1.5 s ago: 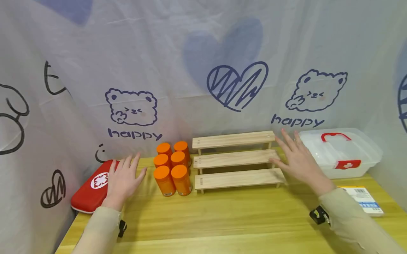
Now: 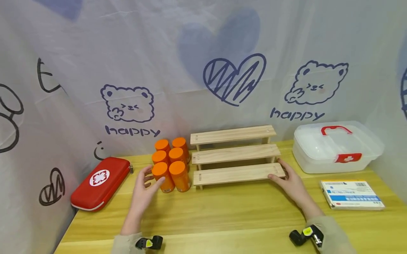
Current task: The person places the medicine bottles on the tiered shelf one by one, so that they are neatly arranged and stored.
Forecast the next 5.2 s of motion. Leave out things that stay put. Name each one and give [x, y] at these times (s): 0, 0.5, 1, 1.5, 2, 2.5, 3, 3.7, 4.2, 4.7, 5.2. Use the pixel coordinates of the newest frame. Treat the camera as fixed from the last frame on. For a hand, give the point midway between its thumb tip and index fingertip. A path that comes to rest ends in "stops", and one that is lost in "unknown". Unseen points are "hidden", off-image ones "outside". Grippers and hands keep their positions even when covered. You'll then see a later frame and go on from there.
orange medicine bottle: [163, 177] [163, 176] [160, 178] [154, 164] [180, 145] [196, 131] [199, 126] stops
left hand: [159, 169] [163, 167] [159, 168] [154, 155] [178, 135] [195, 121] [196, 116] [194, 119] [181, 153] [178, 162] [179, 165]

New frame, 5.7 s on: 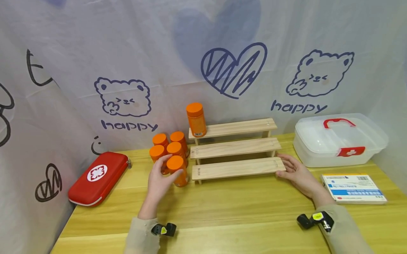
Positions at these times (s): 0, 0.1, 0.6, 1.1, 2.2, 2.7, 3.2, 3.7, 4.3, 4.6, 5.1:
orange medicine bottle: [177, 171] [177, 171] [177, 160] [219, 147] [232, 117] [229, 117] stops
left hand: [177, 160] [177, 160] [177, 150] [216, 134] [229, 106] [225, 107] [214, 139] [174, 143] [160, 151] stops

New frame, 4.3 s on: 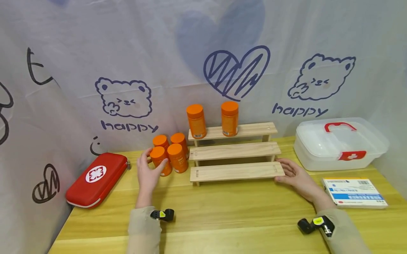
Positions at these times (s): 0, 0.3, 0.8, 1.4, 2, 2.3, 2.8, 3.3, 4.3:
orange medicine bottle: [161, 161] [161, 161] [160, 162] [155, 151] [195, 137] [230, 138] [268, 124] [267, 115] [265, 115]
left hand: [160, 153] [161, 153] [159, 153] [154, 142] [192, 126] [229, 126] [266, 114] [267, 105] [261, 125]

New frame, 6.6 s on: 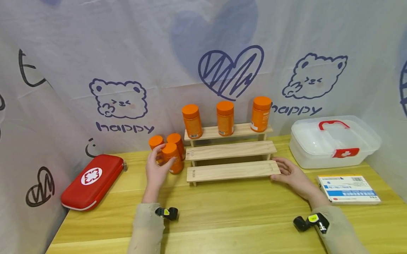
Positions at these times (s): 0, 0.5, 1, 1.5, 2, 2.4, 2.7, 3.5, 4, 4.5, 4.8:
orange medicine bottle: [172, 158] [171, 148] [190, 142] stops
orange medicine bottle: [156, 144] [156, 144] [156, 144] [156, 144] [156, 144] [160, 150] [159, 150] [155, 162] [182, 175] [228, 159] [230, 143]
left hand: [171, 150] [169, 141] [187, 134] [188, 135] [158, 139] [159, 145] [159, 144] [154, 152] [180, 162] [224, 147] [228, 134]

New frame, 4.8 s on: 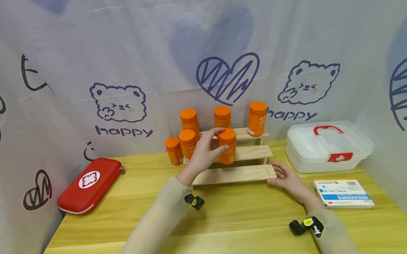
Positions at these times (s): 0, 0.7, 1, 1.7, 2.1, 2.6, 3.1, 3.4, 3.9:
orange medicine bottle: [174, 151] [174, 151] [174, 151] [174, 151] [174, 151] [174, 151] [175, 150] [173, 153] [161, 167]
left hand: [225, 138] [222, 136] [221, 153] [172, 167] [159, 156] [170, 144] [175, 143] [173, 145] [161, 158]

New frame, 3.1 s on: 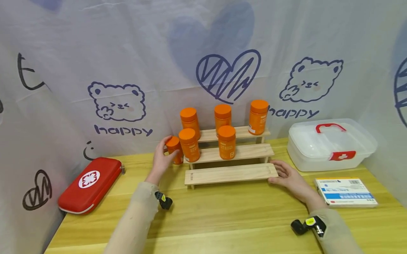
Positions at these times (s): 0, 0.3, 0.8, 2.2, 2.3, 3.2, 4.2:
orange medicine bottle: [175, 150] [174, 153] [161, 167] [241, 175] [246, 173] [264, 141] [263, 139]
left hand: [175, 142] [173, 144] [162, 157] [238, 164] [244, 162] [263, 131] [253, 155]

